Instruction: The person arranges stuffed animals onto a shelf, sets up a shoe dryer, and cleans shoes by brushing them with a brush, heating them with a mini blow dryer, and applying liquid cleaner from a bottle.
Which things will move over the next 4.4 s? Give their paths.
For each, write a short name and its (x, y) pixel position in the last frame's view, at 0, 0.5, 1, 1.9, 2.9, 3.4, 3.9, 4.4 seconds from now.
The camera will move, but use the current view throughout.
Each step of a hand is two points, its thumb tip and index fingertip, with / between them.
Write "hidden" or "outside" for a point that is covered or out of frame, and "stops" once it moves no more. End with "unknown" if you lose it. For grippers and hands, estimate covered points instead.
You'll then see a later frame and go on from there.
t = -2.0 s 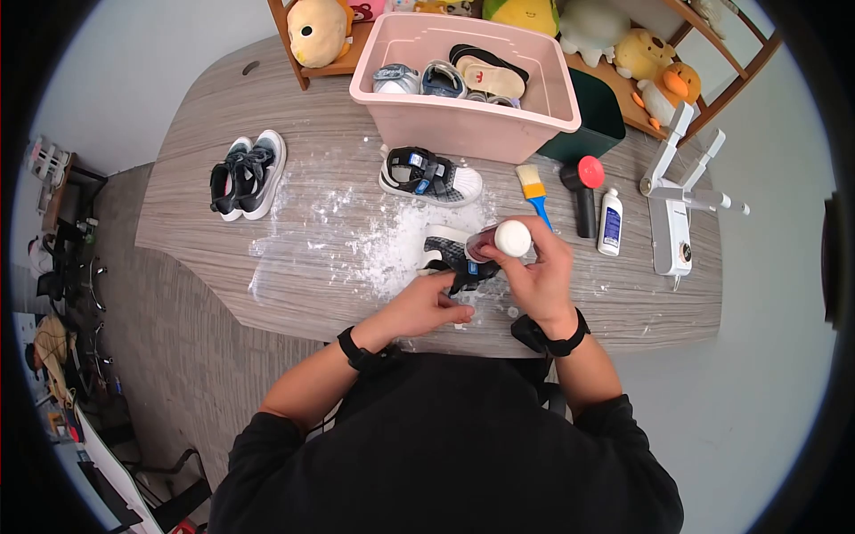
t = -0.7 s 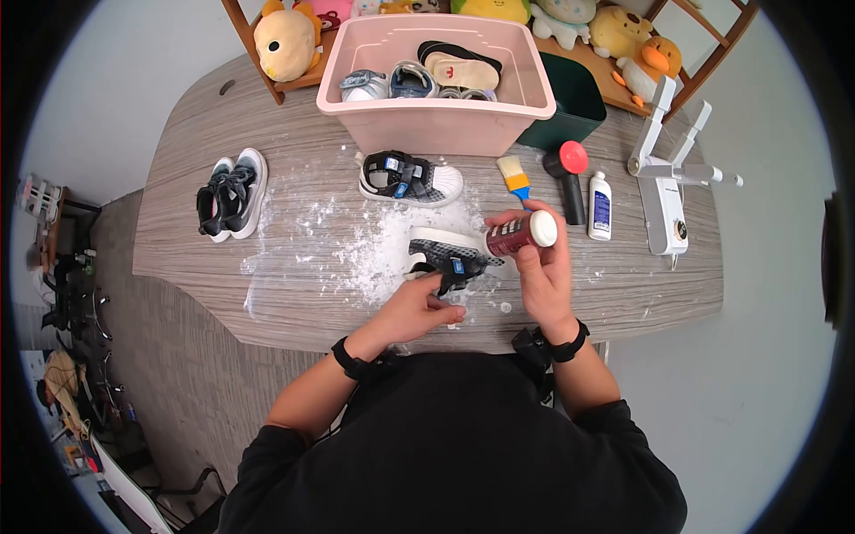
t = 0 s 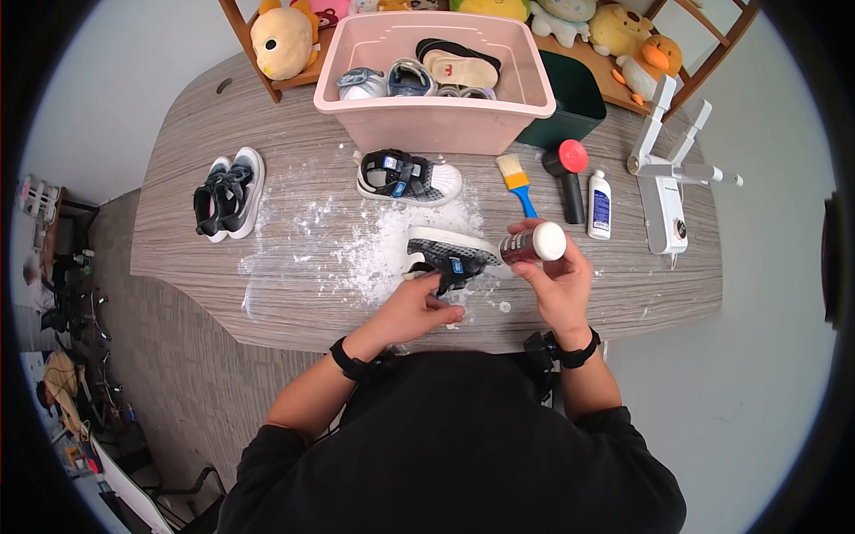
black and white strap sneaker: (450, 258) (465, 245) (462, 249) (460, 253) (448, 252) (447, 254) (452, 251) (454, 288)
dark red bottle with white ends: (530, 244) (539, 249) (541, 232) (476, 283) (552, 186) (539, 155) (541, 148) (541, 148)
black and red mini blow dryer: (568, 174) (568, 174) (568, 174) (568, 174) (568, 174) (570, 173) (572, 172) (592, 209)
left hand: (461, 313)/(464, 281) (453, 297)/(458, 257) (432, 282)/(440, 268) (440, 276)/(442, 272) (423, 280)/(418, 266) (421, 284)/(419, 271) (422, 286)/(426, 274) (437, 336)/(433, 302)
right hand: (508, 269)/(521, 228) (516, 263)/(530, 236) (519, 251)/(534, 226) (459, 305)/(466, 272) (548, 196)/(560, 173) (540, 161)/(535, 132) (559, 188)/(585, 177) (576, 224)/(586, 218)

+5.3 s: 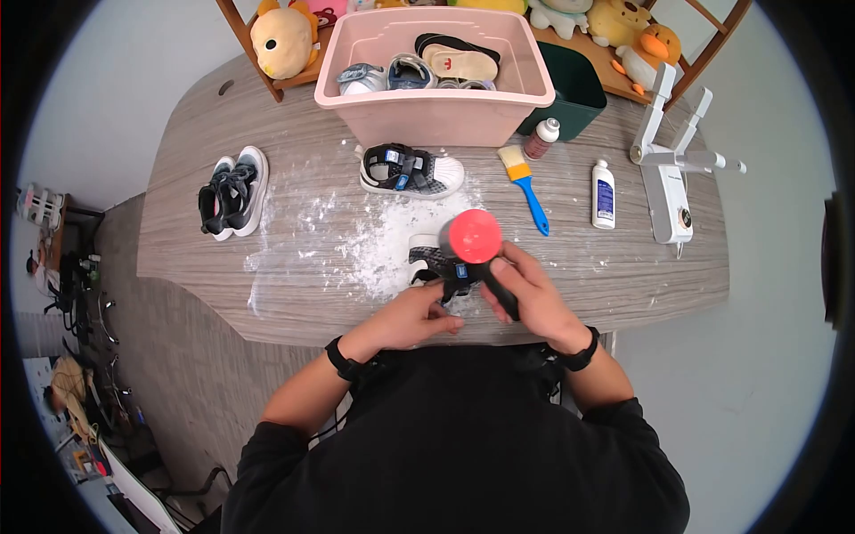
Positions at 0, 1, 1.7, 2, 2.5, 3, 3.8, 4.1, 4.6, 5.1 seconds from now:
black and white strap sneaker: (444, 264) (450, 261) (446, 262) (467, 247) (471, 256) (469, 254) (466, 249) (464, 253) (455, 259) (457, 260)
black and red mini blow dryer: (480, 254) (508, 251) (484, 250) (555, 248) (543, 253) (554, 256) (554, 243) (592, 185) (573, 159) (572, 164)
left hand: (461, 323)/(468, 283) (457, 311)/(467, 287) (461, 312)/(468, 284) (446, 299)/(452, 279) (452, 305)/(458, 282) (444, 273)/(444, 263) (434, 258)/(436, 257) (431, 273)/(434, 263) (424, 290)/(427, 281) (446, 298)/(428, 284)
right hand: (492, 262)/(477, 266) (522, 258)/(504, 264) (500, 258)/(485, 262) (564, 257)/(543, 259) (557, 257)/(541, 258) (561, 266)/(544, 263) (560, 254)/(549, 249) (586, 192)/(583, 203) (565, 166)/(579, 177) (597, 198)/(616, 191)

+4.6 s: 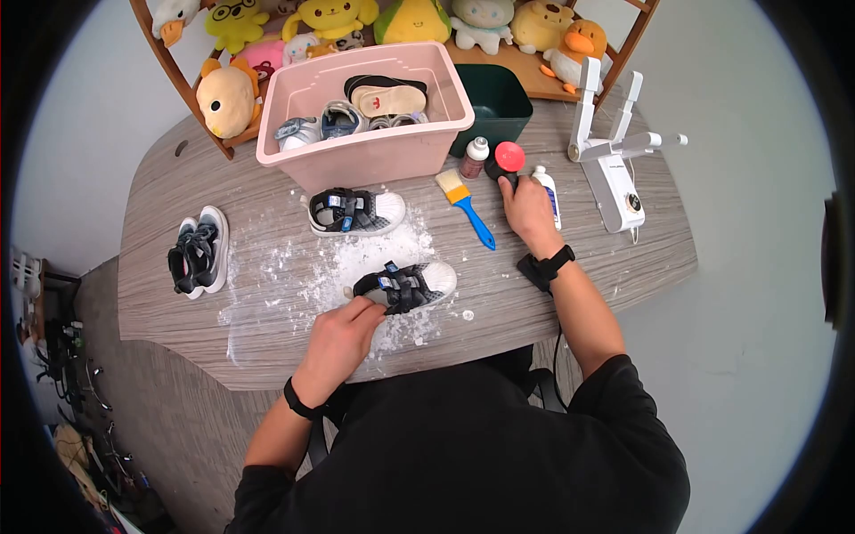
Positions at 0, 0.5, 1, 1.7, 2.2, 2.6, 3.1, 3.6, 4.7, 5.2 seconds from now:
black and white strap sneaker: (405, 287) (407, 287) (401, 277) (402, 283) (398, 283) (399, 282) (399, 282) (400, 282) (415, 312) (415, 310)
white cleaner bottle with blue label: (549, 195) (547, 195) (564, 211) (479, 259) (425, 231) (373, 231) (430, 255) (466, 281) (474, 305) (487, 313)
left hand: (381, 320)/(382, 311) (402, 325)/(384, 314) (389, 297)/(376, 314) (399, 314)/(407, 302) (394, 302)/(409, 296) (394, 303)/(410, 297) (396, 303)/(411, 298) (396, 304)/(410, 300) (380, 340)/(390, 330) (395, 331)/(384, 334)
right hand: (501, 180)/(518, 187) (538, 203)/(556, 192) (565, 219)/(579, 209) (472, 268)/(482, 249) (408, 248)/(421, 227) (364, 257)/(372, 231) (418, 274)/(423, 249) (453, 294)/(457, 267) (461, 307)/(471, 290) (471, 314)/(479, 297)

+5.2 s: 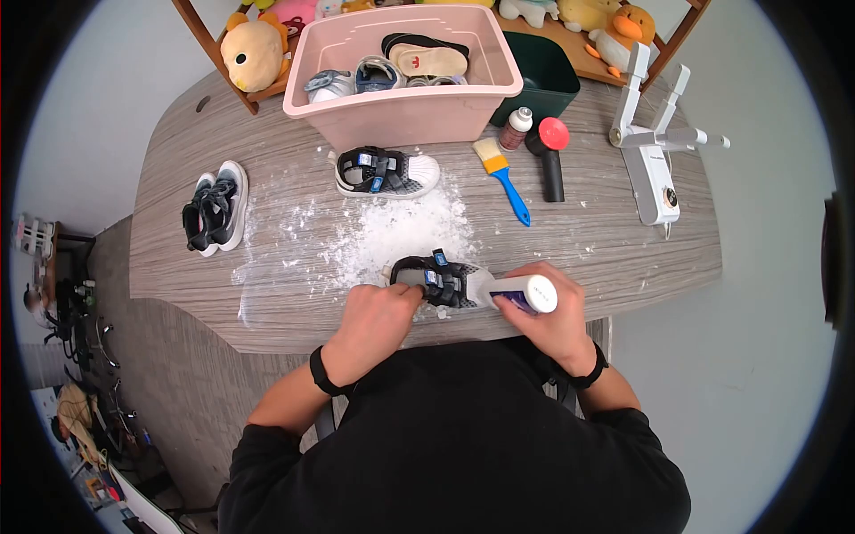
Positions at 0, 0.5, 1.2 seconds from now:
black and white strap sneaker: (442, 282) (439, 275) (450, 264)
white cleaner bottle with blue label: (521, 294) (538, 282) (460, 332)
left hand: (419, 302)/(408, 305) (423, 297)/(410, 296) (424, 270)/(428, 276)
right hand: (503, 293)/(514, 275) (511, 292)/(524, 274) (446, 339)/(448, 308)

